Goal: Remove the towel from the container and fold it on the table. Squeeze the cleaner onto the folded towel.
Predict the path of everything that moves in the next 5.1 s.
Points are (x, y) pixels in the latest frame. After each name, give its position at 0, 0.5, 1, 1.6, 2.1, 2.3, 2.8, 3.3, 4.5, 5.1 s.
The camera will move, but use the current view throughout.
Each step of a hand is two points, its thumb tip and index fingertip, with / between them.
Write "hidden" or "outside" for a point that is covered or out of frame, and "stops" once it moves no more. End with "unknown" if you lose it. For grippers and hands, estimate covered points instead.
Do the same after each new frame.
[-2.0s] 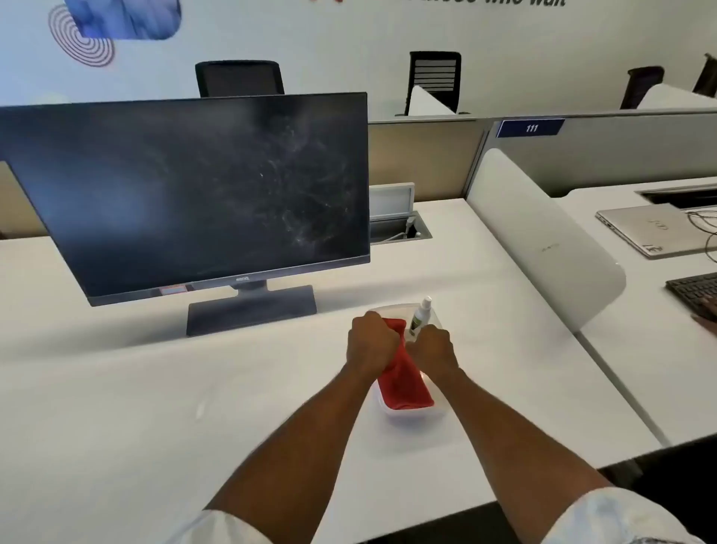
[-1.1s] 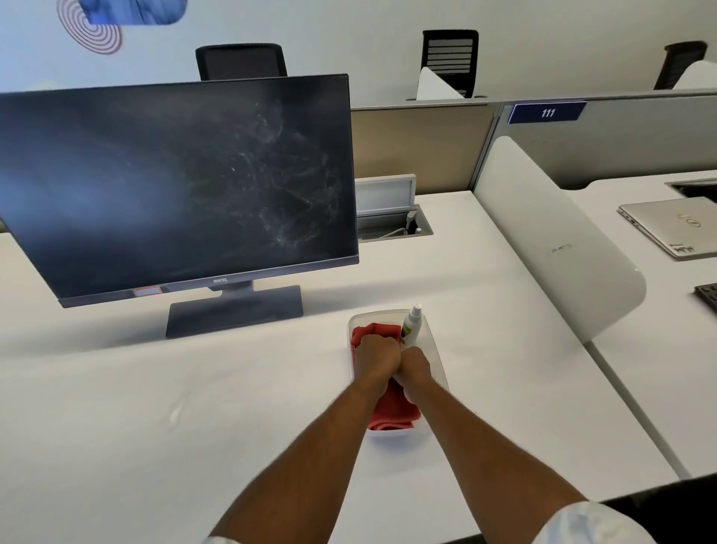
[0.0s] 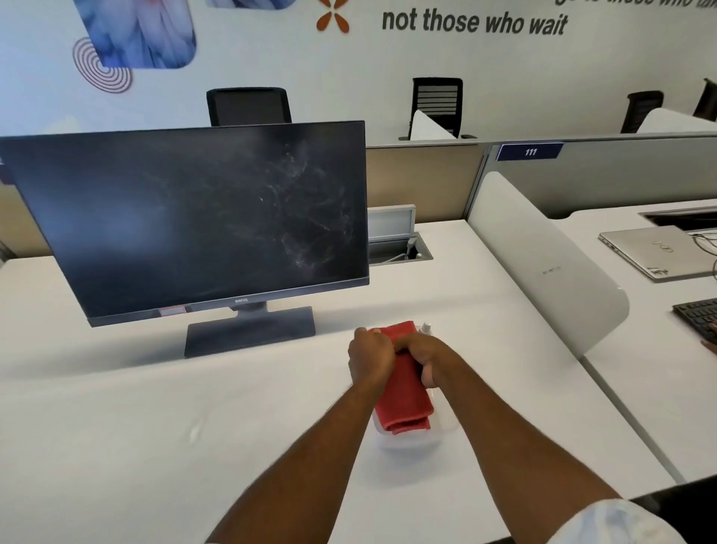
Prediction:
red folded towel: (403, 378) (325, 337) (244, 387) (238, 405) (240, 409) (242, 404) (242, 404) (242, 404) (242, 404) (236, 416)
small white spray bottle: (426, 330) (426, 330) (426, 330) (426, 330) (426, 330) (426, 330) (423, 329) (420, 329) (284, 346) (263, 381)
left hand: (372, 332)/(371, 335) (308, 303)/(313, 308) (236, 372)/(238, 366) (238, 396)/(229, 360) (237, 391)/(234, 365) (249, 365)/(245, 345) (378, 329)/(371, 311) (418, 327)/(415, 315) (269, 328)/(271, 327) (218, 359)/(233, 363)
right hand: (386, 352)/(386, 351) (327, 313)/(328, 310) (258, 367)/(262, 357) (257, 392)/(260, 346) (259, 392)/(258, 359) (266, 363)/(269, 343) (385, 311)/(397, 299) (425, 321)/(425, 321) (261, 321)/(264, 300) (254, 398)/(252, 367)

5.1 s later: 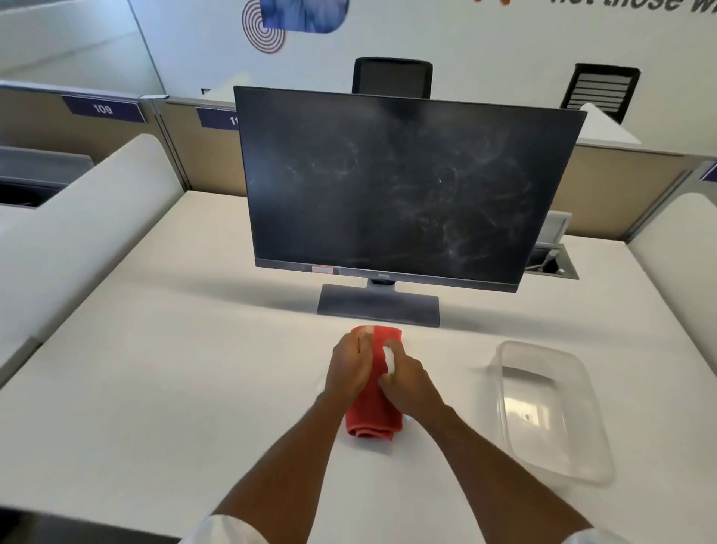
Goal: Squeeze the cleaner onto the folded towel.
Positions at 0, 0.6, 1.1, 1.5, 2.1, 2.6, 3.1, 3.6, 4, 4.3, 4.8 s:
red folded towel: (373, 387) (372, 381) (373, 379) (375, 381) (376, 383) (388, 380) (388, 380) (388, 380) (388, 380) (388, 380) (374, 379)
small white spray bottle: (389, 359) (388, 349) (394, 340) (391, 355) (401, 351) (409, 347) (463, 351) (472, 363) (459, 366) (465, 365) (474, 364)
left hand: (364, 329)/(371, 335) (363, 329)/(373, 339) (363, 340)/(365, 344) (365, 361)/(358, 353) (367, 373)/(353, 368) (391, 357)/(375, 335) (458, 358)/(451, 348) (467, 369)/(474, 360) (466, 369)/(466, 347) (433, 345)/(432, 341) (365, 361)/(343, 344)
right hand: (386, 375)/(385, 343) (386, 360)/(387, 333) (394, 349)/(395, 328) (392, 366)/(390, 342) (400, 375)/(392, 352) (397, 347)/(406, 336) (469, 334)/(460, 343) (476, 354)/(479, 357) (463, 348)/(480, 325) (428, 323)/(441, 306) (385, 365)/(404, 366)

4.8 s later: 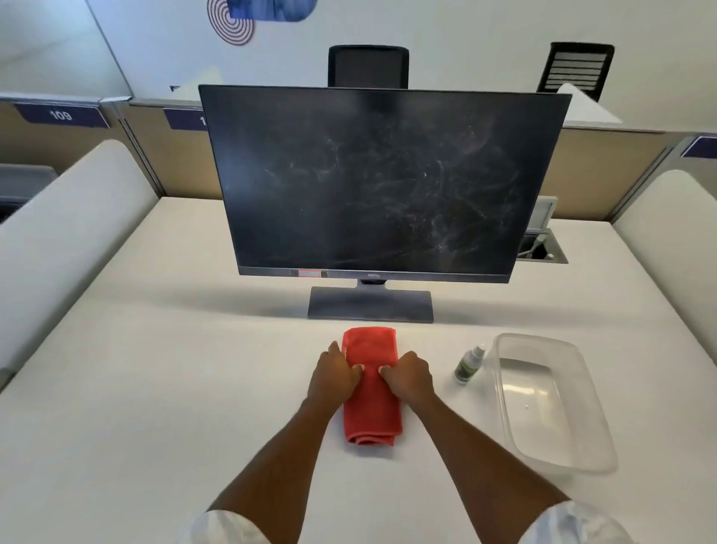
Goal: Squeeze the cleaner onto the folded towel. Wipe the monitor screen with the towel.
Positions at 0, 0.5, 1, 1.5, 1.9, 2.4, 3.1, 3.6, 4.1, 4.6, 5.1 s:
red folded towel: (371, 385) (365, 368) (390, 326) (482, 245) (542, 114) (492, 126) (548, 125) (487, 148) (537, 137) (459, 187) (461, 186)
left hand: (360, 365)/(337, 348) (358, 354)/(365, 349) (374, 307)/(386, 296) (407, 201)/(405, 187) (429, 106)/(423, 65) (427, 95)/(429, 85) (439, 112)/(437, 86) (442, 114)/(448, 83) (438, 128)/(446, 85) (434, 137)/(456, 79) (439, 135)/(456, 79)
right hand: (381, 367)/(400, 365) (375, 355)/(377, 354) (389, 310)/(385, 309) (482, 230)/(492, 226) (512, 134)/(564, 116) (435, 138)/(475, 103) (522, 127)/(561, 106) (408, 165)/(417, 128) (506, 143)/(539, 121) (430, 209)/(451, 176) (426, 202)/(456, 172)

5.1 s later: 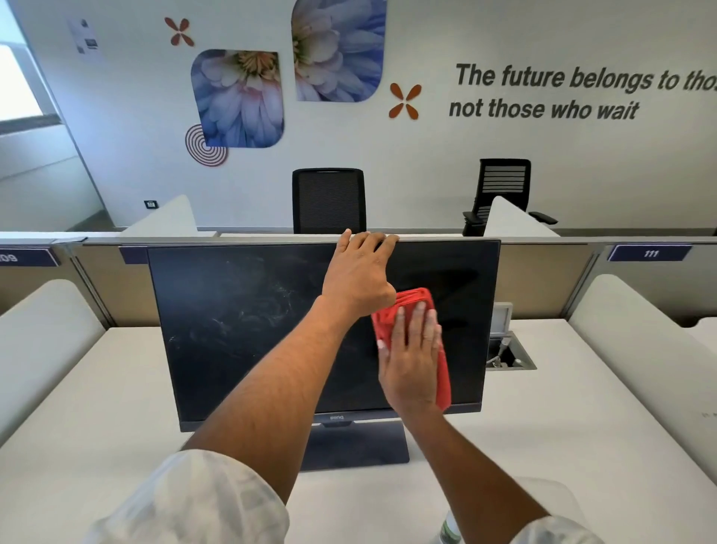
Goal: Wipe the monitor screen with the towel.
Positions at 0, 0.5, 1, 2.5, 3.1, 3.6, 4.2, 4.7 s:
red folded towel: (411, 342) (462, 291) (439, 297) (421, 383) (366, 410) (403, 403) (446, 338) (405, 295)
left hand: (386, 282)/(396, 231) (384, 281)/(396, 232) (388, 281)/(397, 232) (407, 274)/(395, 232) (405, 274)/(394, 233) (405, 273)/(395, 233) (396, 271)/(395, 230) (390, 275)/(396, 234)
right hand: (383, 338)/(409, 307) (457, 265)/(496, 251) (421, 283)/(448, 251) (411, 368)/(437, 345) (358, 403)/(387, 386) (410, 391)/(441, 390) (452, 319)/(483, 311) (369, 284)/(407, 251)

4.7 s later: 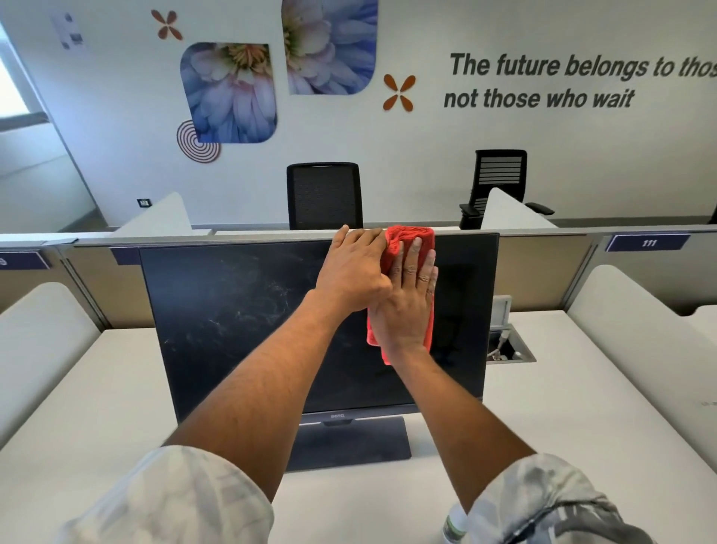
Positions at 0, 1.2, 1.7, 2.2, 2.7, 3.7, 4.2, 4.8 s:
red folded towel: (403, 292) (303, 319) (349, 294) (361, 333) (302, 380) (321, 410) (373, 445) (369, 449)
left hand: (387, 272)/(393, 230) (278, 265)/(289, 233) (279, 268)/(291, 233) (280, 267)/(292, 230) (303, 264)/(293, 231) stops
right hand: (367, 281)/(405, 246) (255, 315)/(260, 276) (325, 273)/(357, 245) (342, 319)/(360, 286) (276, 383)/(286, 345) (307, 435)/(317, 395) (348, 463)/(375, 412) (341, 462)/(361, 407)

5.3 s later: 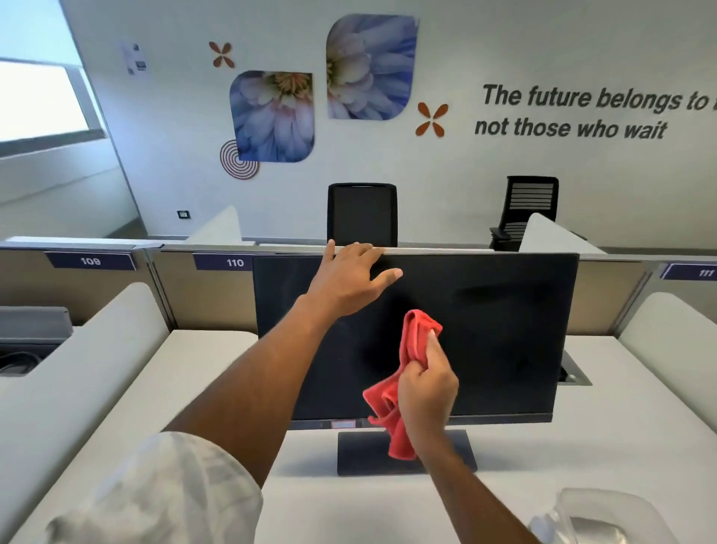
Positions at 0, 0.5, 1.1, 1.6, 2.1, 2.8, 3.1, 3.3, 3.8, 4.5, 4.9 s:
red folded towel: (403, 381) (383, 302) (321, 301) (344, 295) (299, 310) (319, 311) (306, 316) (311, 383) (319, 388) (340, 442) (344, 459)
left hand: (396, 267)/(382, 247) (276, 236)/(272, 236) (252, 246)/(273, 256) (252, 244)/(275, 257) (252, 250)/(276, 267) (257, 283)/(281, 292) (255, 286)/(280, 293) (251, 288)/(272, 298) (255, 328)/(275, 338) (258, 336)/(274, 344) (256, 373)/(272, 381)
right hand: (420, 360)/(431, 331) (377, 300)/(387, 267) (294, 291)/(315, 257) (331, 278)/(358, 248) (264, 317)/(261, 278) (301, 301)/(299, 265) (280, 319)/(275, 284) (288, 399)/(273, 365) (305, 402)/(285, 367) (331, 467)/(315, 427) (324, 477)/(323, 430)

